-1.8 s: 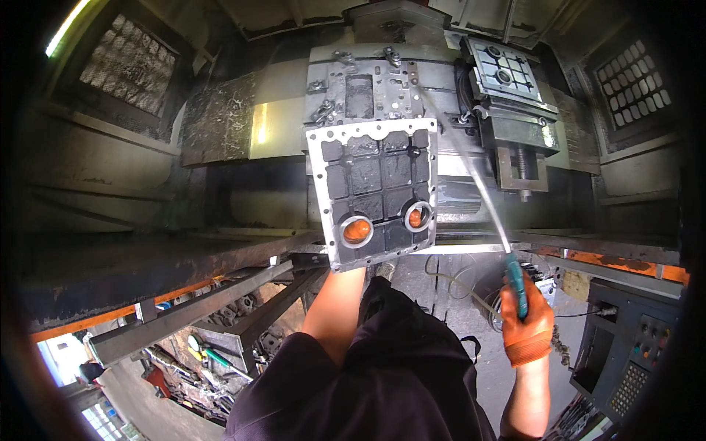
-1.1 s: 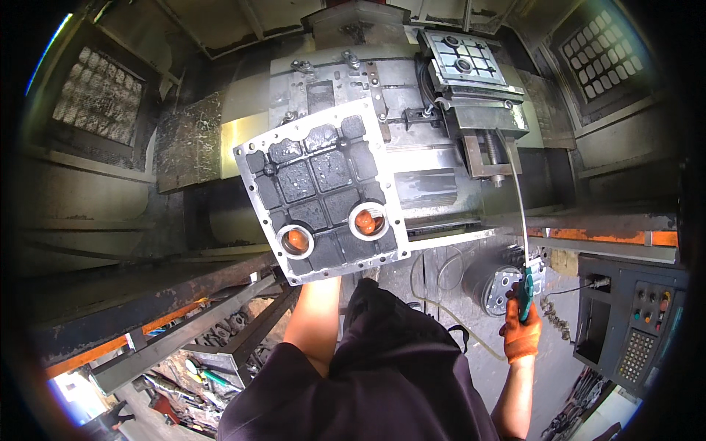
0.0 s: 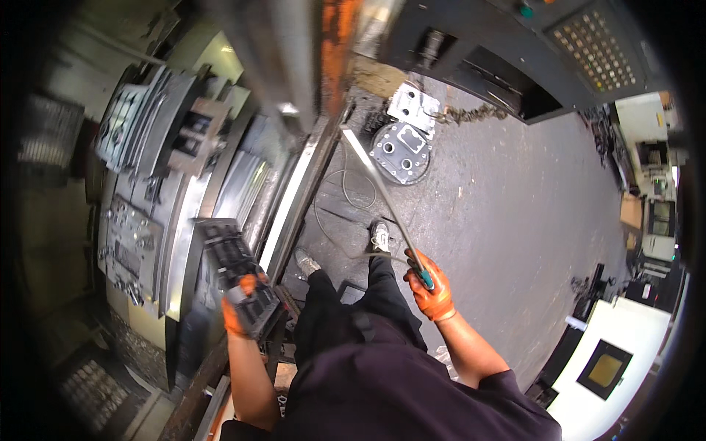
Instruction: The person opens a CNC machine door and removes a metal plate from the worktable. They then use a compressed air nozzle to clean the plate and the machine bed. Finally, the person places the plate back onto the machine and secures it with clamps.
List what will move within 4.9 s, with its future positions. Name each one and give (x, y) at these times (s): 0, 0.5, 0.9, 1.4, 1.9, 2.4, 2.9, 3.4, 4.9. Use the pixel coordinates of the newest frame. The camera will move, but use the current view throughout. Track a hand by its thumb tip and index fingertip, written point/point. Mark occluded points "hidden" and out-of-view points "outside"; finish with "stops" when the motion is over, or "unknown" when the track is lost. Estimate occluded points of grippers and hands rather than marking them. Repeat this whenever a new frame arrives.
ribbed metal plate with two round ports: (236, 273) (398, 171) (404, 150) (403, 160) stops
ribbed metal plate with two round ports: (119, 123) (119, 123) (119, 123) (119, 123) (119, 123) (127, 117) (122, 119) (112, 204) (195, 299)
teal air gun with long nozzle: (415, 260) (476, 280) (473, 285) (407, 257) (274, 180) (302, 192) (302, 200) (275, 189) (137, 294)
left hand: (224, 291)/(244, 269) (394, 187)/(386, 166) (399, 164)/(395, 143) (353, 235)/(341, 230) (215, 262)/(211, 263) (131, 131)/(114, 117) (125, 135)/(115, 113) (124, 220)/(107, 200) (201, 304)/(192, 299)
right hand: (410, 279)/(411, 256) (458, 279)/(461, 267) (458, 281)/(459, 272) (418, 260)/(410, 236) (290, 217)/(288, 210) (305, 221)/(304, 214) (303, 229)/(303, 224) (278, 217)/(277, 205) (144, 282)/(150, 269)

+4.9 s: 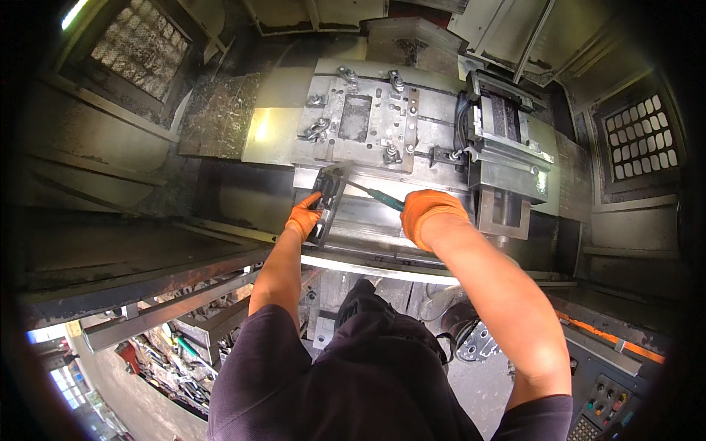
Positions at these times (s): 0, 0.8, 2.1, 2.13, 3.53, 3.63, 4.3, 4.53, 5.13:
ribbed metal plate with two round ports: (325, 205) (310, 202) (341, 248) (341, 247) (306, 311) (311, 306) (307, 308) stops
teal air gun with long nozzle: (377, 195) (397, 235) (485, 231) (482, 226) (443, 190) (447, 191) (444, 173) (437, 167) (434, 172)
left hand: (321, 212)/(320, 197) (313, 211)/(306, 195) (338, 259)/(336, 236) (340, 261)/(337, 237) (311, 319)/(300, 316) (318, 314)/(307, 308) (311, 314)/(301, 306) (310, 323)/(299, 316) (310, 321)/(300, 313)
right hand: (406, 218)/(418, 220) (430, 268)/(439, 263) (465, 255)/(459, 246) (465, 250)/(459, 244) (441, 215)/(441, 223) (446, 217)/(446, 225) (438, 196)/(439, 206) (432, 189)/(436, 199) (431, 197)/(433, 206)

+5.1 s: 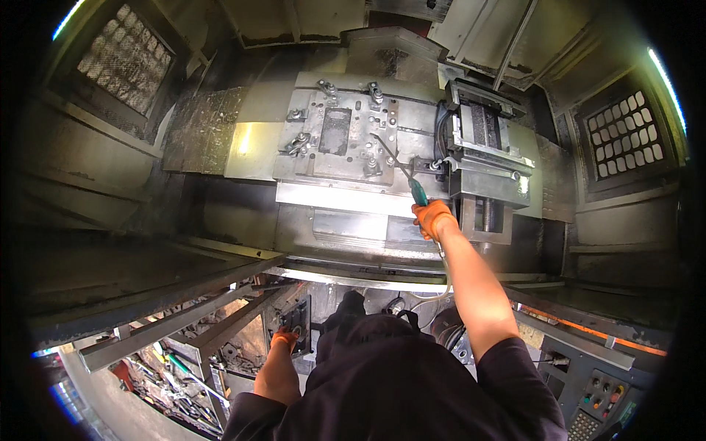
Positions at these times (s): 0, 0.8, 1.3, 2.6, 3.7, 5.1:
teal air gun with long nozzle: (414, 183) (417, 203) (423, 204) (427, 176) (407, 148) (363, 140)
left hand: (299, 334)/(288, 327) (302, 332)/(290, 323) (304, 332)/(293, 326) (303, 330)/(293, 325) (298, 343)/(290, 339) (304, 344)/(297, 339)
right hand: (412, 208)/(414, 217) (418, 232)/(419, 233) (424, 229)/(424, 233) (422, 198)/(425, 208) (404, 171)/(407, 181) (370, 163)/(376, 173)

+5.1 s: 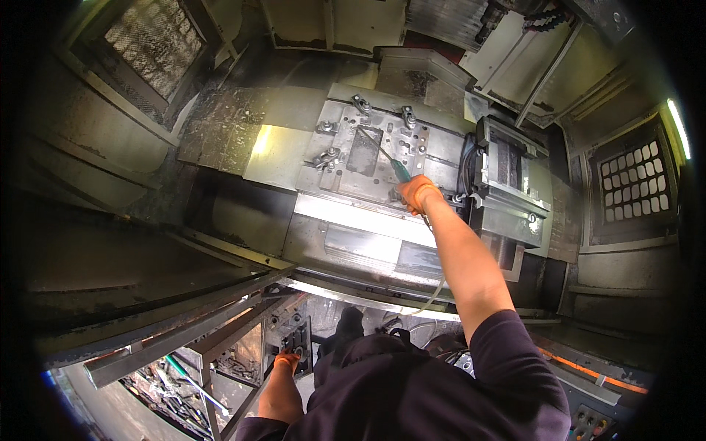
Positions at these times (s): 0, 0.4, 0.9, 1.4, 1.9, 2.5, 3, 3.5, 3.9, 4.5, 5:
ribbed metal plate with two round ports: (292, 344) (291, 343) (293, 342) (294, 340) (292, 340) (298, 328) (323, 299) (333, 274) (328, 273) (319, 262) (315, 261)
teal air gun with long nozzle: (396, 164) (395, 164) (406, 193) (400, 195) (439, 210) (451, 223) (416, 308) (379, 313) (402, 288) (419, 299) (400, 331)
left hand: (300, 353)/(293, 347) (298, 351)/(292, 345) (300, 349)/(293, 345) (303, 347)/(291, 342) (302, 348)/(294, 343) (304, 337)/(296, 329) (331, 311)/(320, 291) (334, 287)/(337, 266) (326, 284)/(334, 267) (321, 277)/(325, 259) (318, 272)/(321, 252)
right hand: (400, 188)/(404, 199) (397, 186)/(403, 201) (406, 213)/(415, 226) (401, 221)/(414, 230) (443, 236)/(445, 239) (451, 255)/(457, 256) (430, 325)/(438, 324) (395, 330)/(406, 325) (410, 310)/(419, 310) (429, 320)/(437, 319) (417, 348)/(427, 348)

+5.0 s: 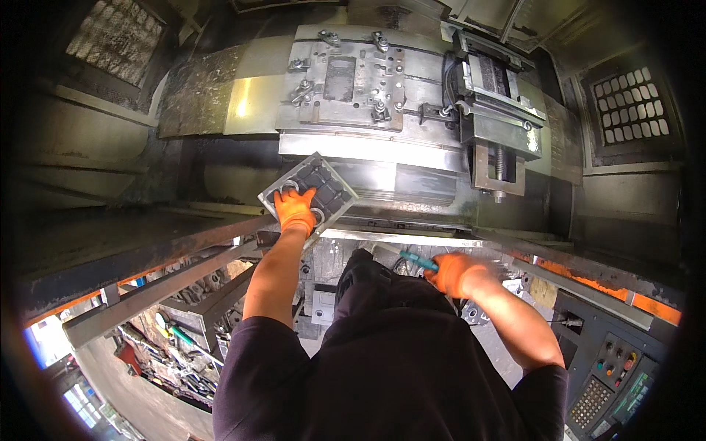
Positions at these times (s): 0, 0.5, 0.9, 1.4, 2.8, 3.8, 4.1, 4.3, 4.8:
ribbed metal plate with two round ports: (308, 200) (320, 197) (335, 201) (377, 236) (456, 220) (434, 166) (460, 164) (471, 178) (488, 195)
teal air gun with long nozzle: (406, 256) (401, 222) (399, 232) (506, 286) (643, 332) (627, 309) (621, 302) (617, 297) (617, 297)
left hand: (313, 211)/(312, 189) (322, 217)/(325, 191) (332, 218)/(343, 199) (361, 257)/(391, 239) (415, 257)/(462, 228) (393, 203)/(425, 160) (460, 179)/(472, 168) (468, 185)/(477, 169) (481, 214)/(466, 205)
right hand: (426, 273)/(438, 272) (419, 243)/(431, 245) (420, 253)/(431, 253) (493, 305)/(493, 296) (641, 321)/(644, 308) (612, 298)/(625, 294) (486, 228)/(508, 189) (480, 228)/(486, 188) (471, 232)/(503, 191)

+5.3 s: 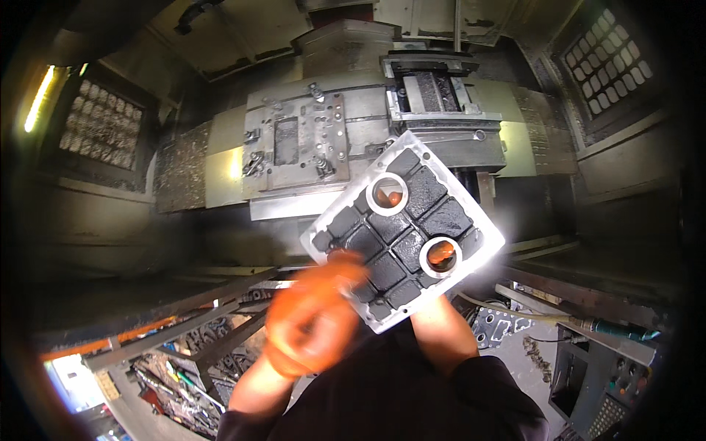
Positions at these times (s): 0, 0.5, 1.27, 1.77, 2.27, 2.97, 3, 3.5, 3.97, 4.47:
ribbed metal plate with two round ports: (403, 232) (394, 228) (375, 168) (320, 139) (305, 142) (303, 137) stops
left hand: (337, 303)/(338, 267) (289, 247)/(307, 238) (238, 196)/(235, 204) (244, 200)/(245, 206) (244, 200)/(244, 206) (243, 201)/(244, 208) (243, 199)/(244, 206) (242, 203)/(245, 209) (243, 205)/(245, 210) (321, 188)/(312, 179)
right hand: (368, 246)/(387, 193) (355, 226)/(379, 196) (344, 171)/(355, 147) (313, 144)/(316, 113) (293, 154)/(299, 139) (276, 131)/(278, 121) (278, 130)/(279, 122) (295, 167)/(293, 161) (330, 116)/(329, 113) (335, 178)/(342, 172)

